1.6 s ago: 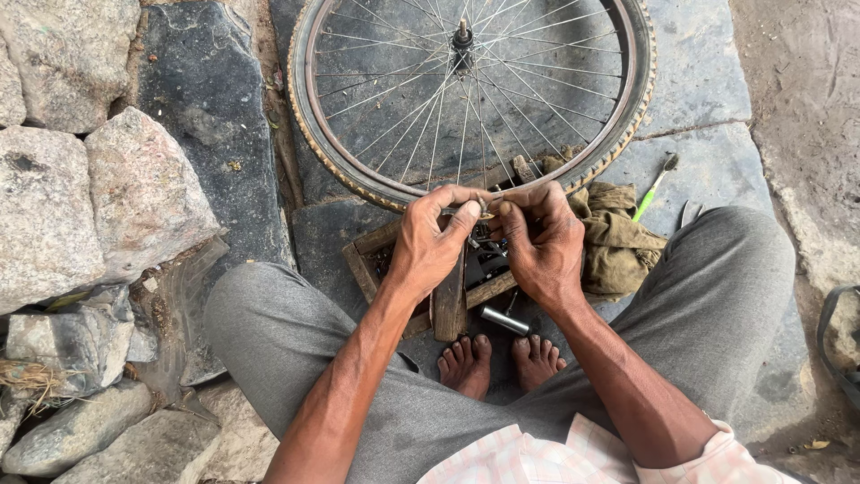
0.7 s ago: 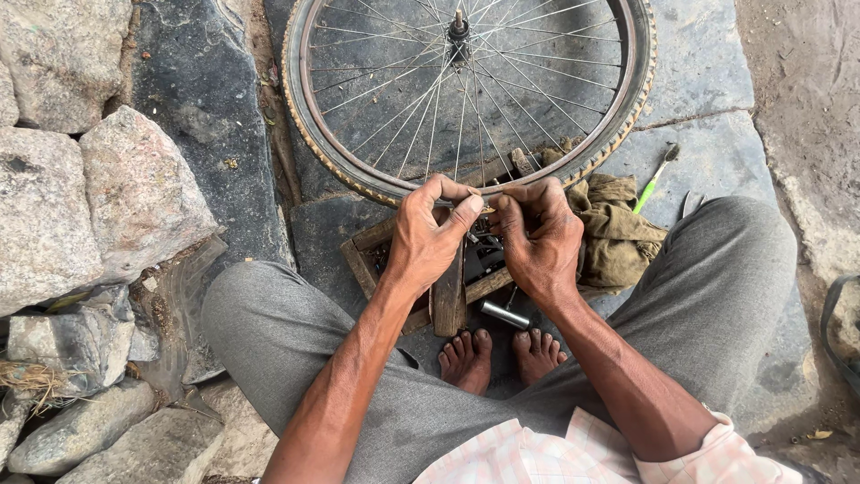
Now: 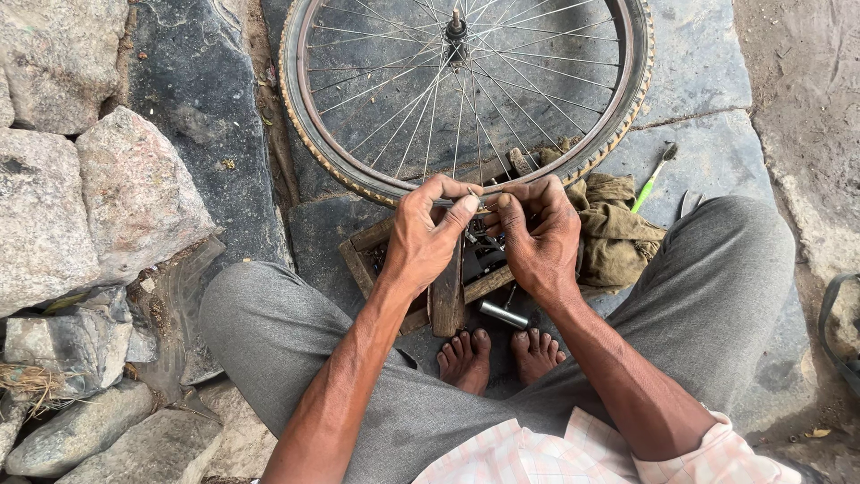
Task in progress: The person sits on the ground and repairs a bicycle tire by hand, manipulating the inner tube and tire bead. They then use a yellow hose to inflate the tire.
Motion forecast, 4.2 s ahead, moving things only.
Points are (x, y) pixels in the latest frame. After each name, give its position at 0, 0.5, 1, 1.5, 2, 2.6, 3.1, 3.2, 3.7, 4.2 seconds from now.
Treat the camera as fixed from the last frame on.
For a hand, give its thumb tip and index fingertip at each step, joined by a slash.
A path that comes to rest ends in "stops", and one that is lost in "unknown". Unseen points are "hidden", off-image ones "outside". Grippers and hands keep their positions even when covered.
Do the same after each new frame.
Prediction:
left hand: (477, 201)/(477, 199) (474, 207)/(476, 206) (464, 199)/(464, 200) (479, 200)/(477, 203) (479, 195)/(478, 193) (469, 202)/(474, 200) (483, 211)/(487, 203) (485, 210)/(488, 201) stops
right hand: (506, 197)/(512, 199) (506, 198)/(512, 199) (493, 207)/(496, 206) (508, 194)/(511, 194) (506, 195)/(509, 197) (540, 173)/(545, 170) (514, 190)/(510, 178) (510, 193)/(508, 180) (505, 194)/(505, 182) (498, 201)/(498, 191)

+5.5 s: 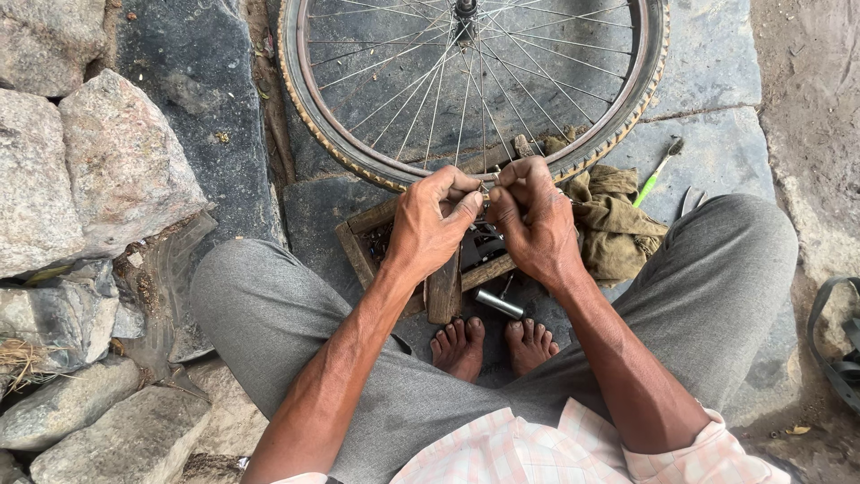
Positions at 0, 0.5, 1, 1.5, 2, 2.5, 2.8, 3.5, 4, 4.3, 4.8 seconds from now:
small thin metal valve pin: (484, 192) (485, 189) (480, 201) (470, 180) (465, 182) (474, 187) (480, 193) (484, 192) (490, 188) stops
left hand: (479, 197)/(478, 189) (479, 194)/(480, 184) (470, 206)/(473, 200) (460, 177)/(463, 165) (453, 181)/(456, 174) (469, 187)/(472, 184) (475, 197)/(478, 194) (477, 189)/(478, 188) (484, 192)/(477, 192) (487, 193)/(478, 184) (490, 192)/(484, 185)
right hand: (497, 191)/(505, 183) (498, 188)/(506, 181) (495, 198)/(500, 189) (500, 193)/(502, 191) (511, 191)/(504, 168) (500, 219)/(496, 164) (500, 218)/(499, 163) (497, 189)/(497, 178) (506, 190)/(508, 186) stops

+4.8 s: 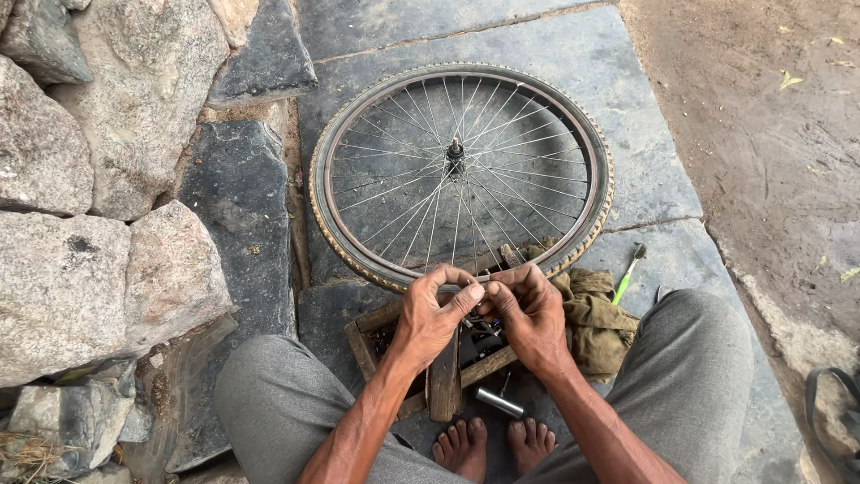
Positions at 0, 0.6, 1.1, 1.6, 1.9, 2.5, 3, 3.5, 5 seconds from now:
right hand: (494, 285)/(495, 284) (500, 283)/(500, 282) (500, 282)/(505, 281) (498, 288)/(504, 286) (496, 289)/(501, 288) (495, 293)/(498, 290) (497, 282)/(500, 284) (497, 284)/(501, 284) (507, 277)/(509, 272)

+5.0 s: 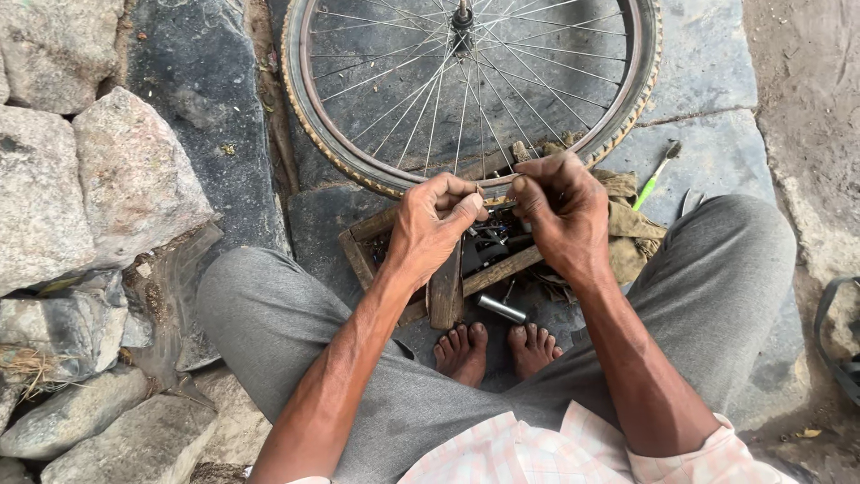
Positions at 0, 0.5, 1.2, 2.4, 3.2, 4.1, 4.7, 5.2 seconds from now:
left hand: (477, 200)/(478, 194) (485, 206)/(487, 199) (488, 217)/(487, 206) (480, 197)/(478, 194) (488, 206)/(485, 200) (483, 202)/(490, 196) (486, 204)/(485, 194) (494, 203)/(492, 192)
right hand: (520, 181)/(523, 176) (512, 184)/(517, 175) (510, 189)/(498, 178) (505, 189)/(508, 158) (507, 189)/(506, 187) (496, 194)/(498, 191) (501, 198)/(503, 190) (508, 197)/(505, 200)

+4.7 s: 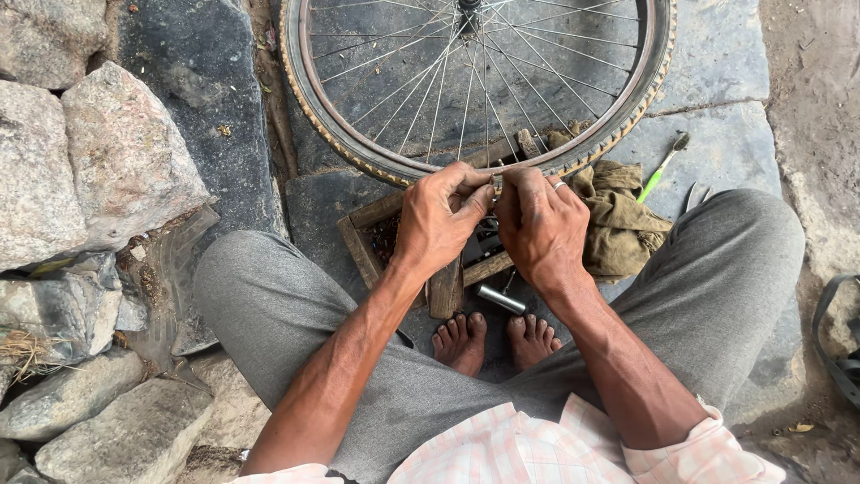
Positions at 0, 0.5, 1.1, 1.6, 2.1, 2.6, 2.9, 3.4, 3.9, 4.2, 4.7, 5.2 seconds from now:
left hand: (490, 193)/(489, 183) (498, 192)/(497, 181) (493, 192)/(493, 180) (489, 198)/(491, 184) (488, 193)/(487, 184) (488, 193)/(492, 182) (506, 205)/(513, 196) (484, 322)/(477, 307) (482, 323)/(474, 319) (431, 175)/(440, 176) (451, 160)/(462, 162) (449, 167)/(468, 166)
right hand: (506, 187)/(509, 179) (512, 186)/(509, 189) (510, 187)/(506, 191) (518, 185)/(519, 177) (501, 183)/(499, 186) (556, 156)/(558, 154) (544, 164)/(544, 162) (527, 177)/(530, 179) (527, 173)/(526, 172) (525, 197)/(522, 195) (480, 214)/(471, 199) (504, 208)/(507, 198)

